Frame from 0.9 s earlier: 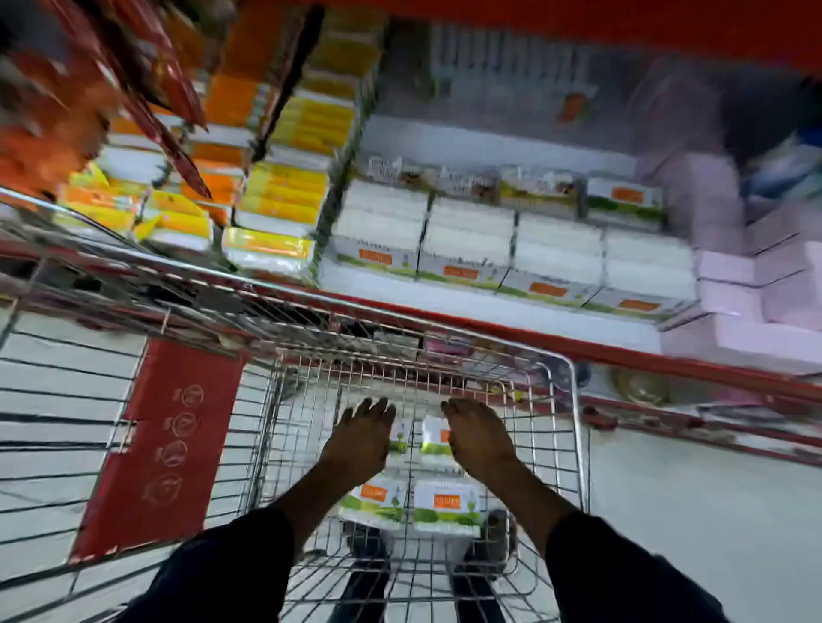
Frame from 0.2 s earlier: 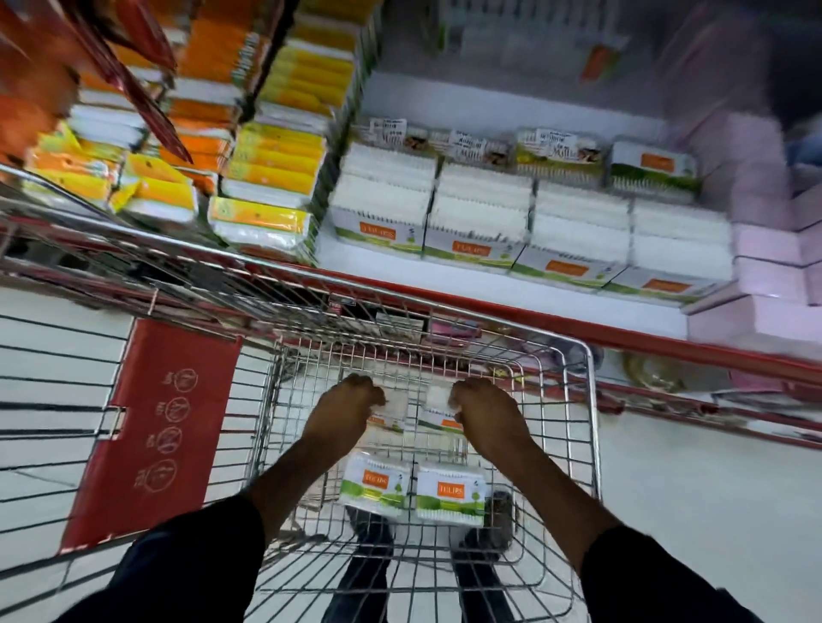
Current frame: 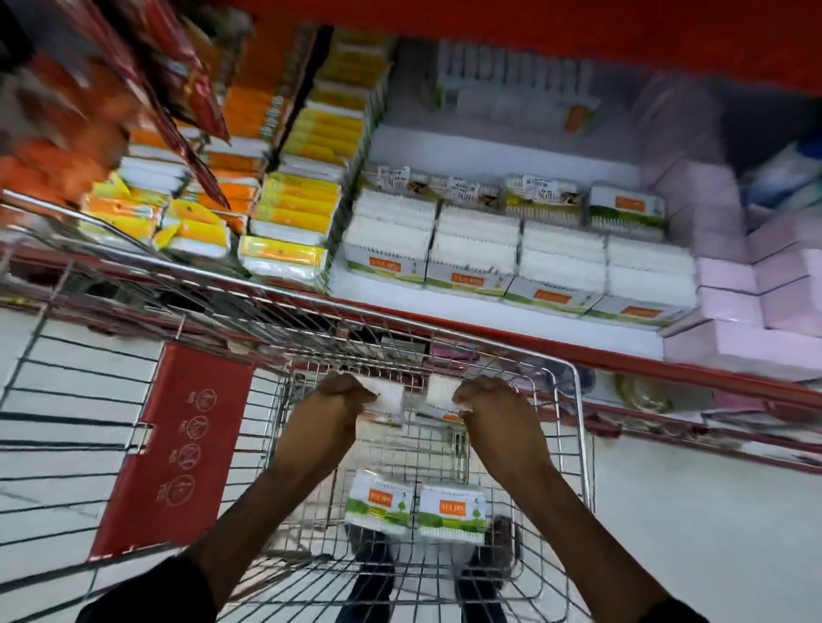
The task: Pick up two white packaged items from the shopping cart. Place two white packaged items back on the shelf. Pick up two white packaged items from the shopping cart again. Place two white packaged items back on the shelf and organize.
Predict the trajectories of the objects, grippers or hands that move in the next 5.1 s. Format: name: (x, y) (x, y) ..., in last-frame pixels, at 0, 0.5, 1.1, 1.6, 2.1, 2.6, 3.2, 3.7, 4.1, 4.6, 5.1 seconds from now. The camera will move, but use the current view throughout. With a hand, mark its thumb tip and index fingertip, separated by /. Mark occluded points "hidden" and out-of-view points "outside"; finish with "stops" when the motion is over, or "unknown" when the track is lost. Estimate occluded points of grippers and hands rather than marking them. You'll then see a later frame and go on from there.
white and green cotton bud pack: (376, 399) (369, 266) (382, 279) (382, 281) (376, 276) stops
white and green cotton bud pack: (450, 398) (467, 270) (456, 288) (456, 290) (464, 292) stops
white and green cotton bud pack: (380, 502) (380, 502) (380, 502) (380, 502) (380, 502) (387, 506) (386, 473) (438, 360) (614, 293) (595, 304) (569, 310)
white and green cotton bud pack: (452, 513) (452, 513) (452, 513) (452, 513) (452, 513) (446, 513) (455, 474) (571, 348) (732, 303) (681, 323) (657, 327)
left hand: (342, 423)/(370, 402) (338, 288)/(361, 262) (356, 293)/(383, 273) (358, 293)/(384, 273) (388, 433)/(390, 377) (366, 491)/(390, 469) (360, 481)/(381, 468) (414, 381)/(434, 362) (571, 320)/(605, 295) (558, 335)/(597, 308) (539, 335)/(576, 311)
right hand: (473, 418)/(453, 402) (495, 301)/(483, 275) (478, 313)/(461, 288) (480, 313)/(458, 286) (452, 432)/(452, 374) (459, 493)/(451, 476) (471, 485)/(462, 472) (595, 392)/(575, 356) (739, 342)/(732, 309) (696, 361)/(676, 327) (671, 357)/(651, 325)

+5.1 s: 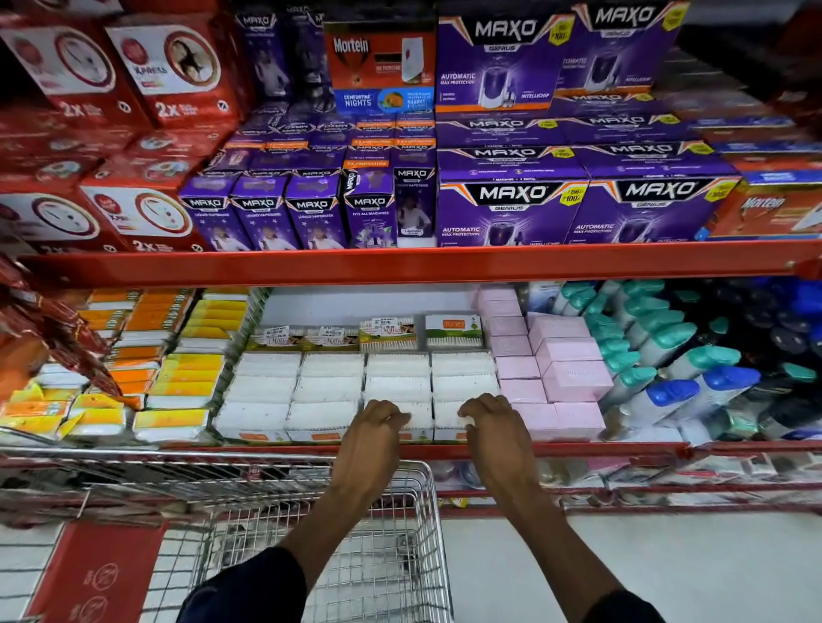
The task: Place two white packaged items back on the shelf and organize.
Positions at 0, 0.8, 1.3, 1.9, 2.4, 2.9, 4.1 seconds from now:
left hand: (380, 446)/(405, 420) (393, 436)/(411, 417) (394, 435)/(410, 415) (294, 450)/(299, 425) (243, 449)/(258, 428) (266, 461)/(260, 416) (411, 468)/(408, 421)
right hand: (483, 442)/(462, 419) (466, 429)/(452, 417) (469, 436)/(454, 420) (366, 433)/(352, 410) (333, 447)/(305, 423) (294, 455)/(299, 414) (445, 450)/(454, 407)

